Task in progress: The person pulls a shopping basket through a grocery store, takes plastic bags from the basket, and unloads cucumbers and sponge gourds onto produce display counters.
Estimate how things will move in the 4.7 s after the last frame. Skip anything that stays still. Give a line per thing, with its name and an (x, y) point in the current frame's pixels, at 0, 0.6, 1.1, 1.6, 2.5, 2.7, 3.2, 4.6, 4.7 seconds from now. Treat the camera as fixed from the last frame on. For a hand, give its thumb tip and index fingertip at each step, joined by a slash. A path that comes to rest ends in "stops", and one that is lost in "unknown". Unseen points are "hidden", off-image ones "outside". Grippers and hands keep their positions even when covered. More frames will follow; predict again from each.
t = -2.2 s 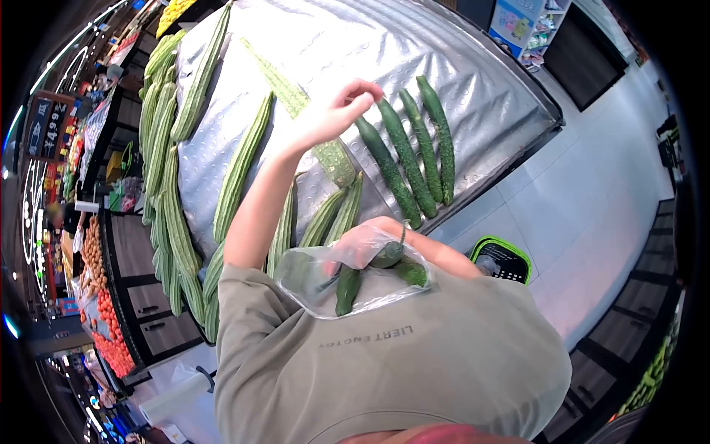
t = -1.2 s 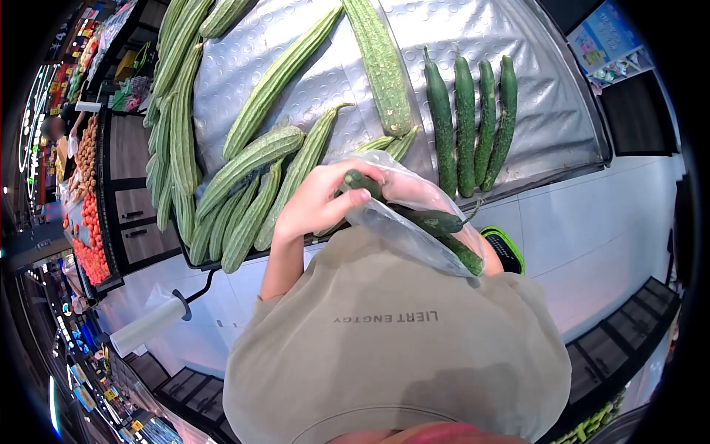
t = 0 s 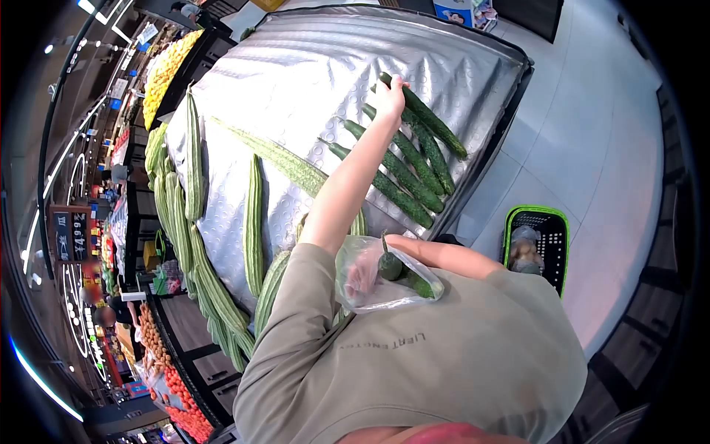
dark green cucumber with stem: (389, 265) (393, 259) (392, 251) (362, 242) (237, 249) (272, 214) (332, 129) (428, 96) (429, 99)
dark green cucumber: (419, 284) (423, 274) (437, 270) (413, 256) (393, 263) (396, 268) (420, 251) (360, 223) (361, 222)
clear plastic bag: (383, 275) (379, 268) (396, 264) (377, 256) (347, 259) (359, 268) (366, 236) (357, 218) (358, 216)
left hand: (397, 77)/(397, 80) (385, 103)/(382, 94) (393, 263)/(388, 226) (353, 245)/(352, 229) (158, 254)/(166, 239) (204, 207)/(206, 192) (411, 272)/(404, 240) (376, 242)/(356, 216) (376, 242)/(357, 215)
right hand: (364, 284)/(350, 287) (368, 289)/(362, 294) (379, 252)/(368, 253) (373, 247)/(362, 251) (323, 229)/(307, 197) (316, 251)/(306, 222) (319, 184)/(323, 164) (450, 121)/(454, 109) (454, 117)/(460, 105)

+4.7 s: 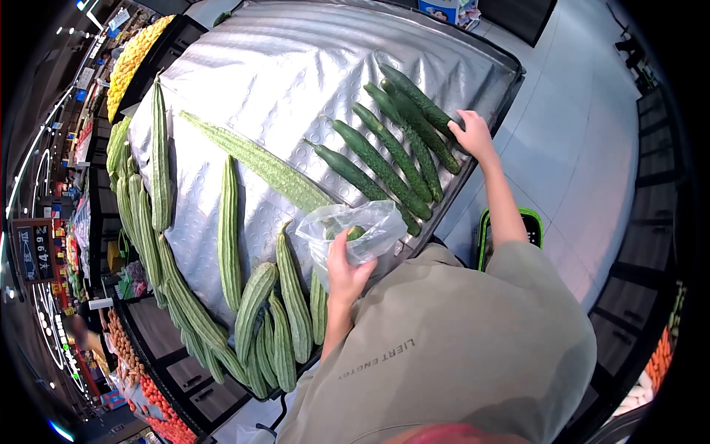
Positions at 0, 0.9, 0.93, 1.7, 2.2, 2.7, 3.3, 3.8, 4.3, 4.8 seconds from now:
dark green cucumber: (351, 233) (362, 227) (364, 223) (479, 79) (427, 73) (442, 101) stops
clear plastic bag: (352, 231) (339, 234) (338, 235) (348, 216) (343, 219) (357, 235) (366, 244) (452, 331) (490, 340) (519, 240)
left hand: (372, 258)/(351, 229) (363, 252)/(350, 230) (361, 252)/(353, 231) (355, 253)/(360, 234) (355, 262)/(357, 244) (371, 283)/(376, 268) (384, 318)/(389, 312) (425, 403)/(434, 404) (458, 385)/(465, 374) (488, 342)/(487, 337)
right hand: (450, 124)/(456, 111) (369, 239)/(372, 218) (370, 235)/(373, 214) (453, 42)/(458, 26) (392, 42)/(397, 33) (413, 78)/(398, 70) outside (435, 405)/(470, 375) (501, 368)/(500, 360) (531, 260)/(542, 251)

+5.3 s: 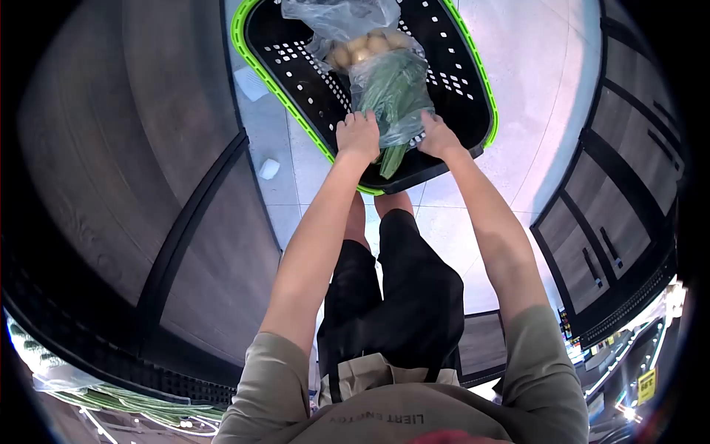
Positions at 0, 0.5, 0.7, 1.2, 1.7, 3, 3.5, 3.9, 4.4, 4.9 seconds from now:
clear bluish plastic bag: (390, 98) (389, 95) (390, 95) (389, 95) (390, 94) (396, 101) (396, 97) (396, 96) (403, 95) (405, 98)
ridged green sponge gourd: (396, 133) (396, 133) (396, 133) (396, 133) (396, 133) (385, 134) (381, 134) (378, 130) (376, 133) (371, 140)
left hand: (372, 139)/(368, 111) (365, 147)/(368, 113) (371, 157)/(367, 110) (376, 151)/(368, 108) (376, 146)/(368, 108) (359, 129)/(358, 129) (359, 127)/(358, 125) (360, 126)/(362, 125) (365, 125)/(367, 124) (368, 126)/(368, 124)
right hand: (422, 136)/(425, 110) (426, 121)/(430, 117) (431, 118)/(432, 119) (425, 124)/(437, 110) (435, 120)/(438, 122) (453, 103)/(457, 108) (445, 91)/(442, 94) (445, 94)/(437, 96) (459, 94)/(452, 100) (377, 138)/(377, 109)

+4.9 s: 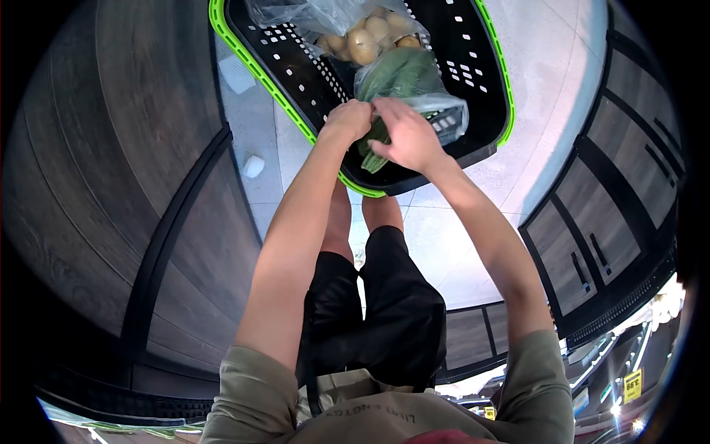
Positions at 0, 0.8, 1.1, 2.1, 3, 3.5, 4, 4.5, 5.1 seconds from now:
clear bluish plastic bag: (410, 92) (404, 86) (404, 86) (404, 86) (402, 83) (405, 84) (399, 81) (400, 85) (433, 355)
ridged green sponge gourd: (383, 150) (383, 150) (383, 150) (383, 150) (383, 150) (401, 131) (390, 128) (386, 122) hidden
ridged light green sponge gourd: hidden (367, 110) (374, 113) (385, 116) (395, 111) (387, 112) hidden hidden hidden
left hand: (366, 121)/(365, 118) (335, 120)/(338, 103) (331, 120)/(339, 98) (332, 123)/(341, 102) (370, 135)/(363, 95) (364, 108)/(364, 88) (380, 108)/(359, 81) (359, 102)/(356, 103) (324, 308)/(314, 300)
right hand: (379, 136)/(382, 102) (362, 143)/(354, 121) (357, 130)/(343, 117) (375, 130)/(366, 129) (457, 113)/(457, 78) (464, 98)/(463, 95) (424, 109)/(440, 111) (435, 126)/(439, 135) (537, 340)/(547, 346)

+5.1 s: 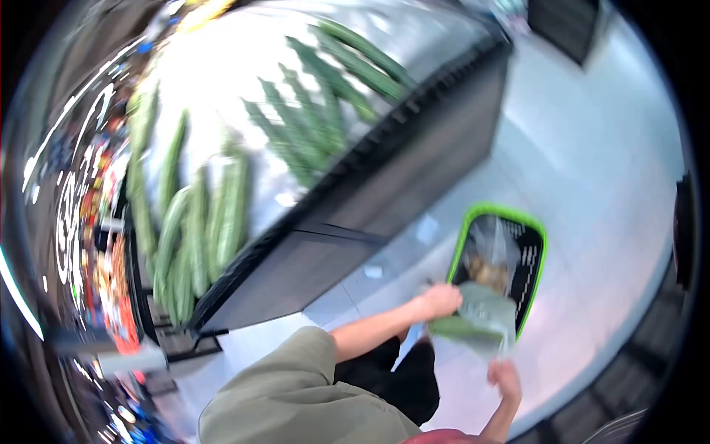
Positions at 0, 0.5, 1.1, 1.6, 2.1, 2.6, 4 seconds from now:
clear bluish plastic bag: (479, 316) (353, 374) (146, 323) (151, 238) (160, 238) (158, 232) (166, 229)
ridged green sponge gourd: (464, 329) (307, 408) (103, 339) (111, 234) (123, 212) (93, 189) (154, 146)
ridged light green sponge gourd: hidden hidden (151, 337) (147, 236) (159, 229) (160, 235) (172, 238)
left hand: (452, 306)/(448, 304) (314, 368)/(314, 364) (143, 340)/(144, 328) (135, 217)/(139, 215) (131, 217)/(138, 209) (134, 222)/(143, 212) (145, 227)/(151, 219)
right hand: (491, 362)/(492, 372) (396, 395)/(409, 405) (124, 295)/(140, 309) (125, 202)/(132, 211) (122, 203)/(128, 180) (106, 179)/(113, 170) (166, 114)/(170, 103)

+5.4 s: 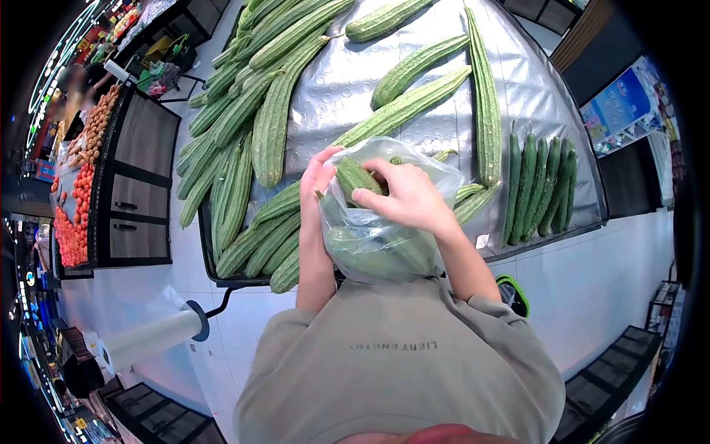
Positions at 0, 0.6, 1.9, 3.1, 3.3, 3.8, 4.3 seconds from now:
clear bluish plastic bag: (386, 216) (371, 216) (380, 223) (357, 216) (352, 223) stops
ridged light green sponge gourd: (364, 189) (458, 46) (373, 72) stops
ridged green sponge gourd with stem: (366, 250) (361, 249) (380, 257) (361, 252) (356, 260) (351, 255) (348, 261)
left hand: (331, 164)/(338, 150) (318, 171)/(323, 157) (341, 167)/(347, 159) (324, 218)/(288, 181) (307, 219)/(283, 183) (292, 217)/(278, 187) (294, 216)/(279, 188)
right hand: (364, 195)/(371, 169) (539, 3)/outside (386, 198)/(375, 182) (337, 222)/(326, 197) (312, 223)/(305, 202) (315, 227)/(305, 206) (310, 228)/(297, 207)

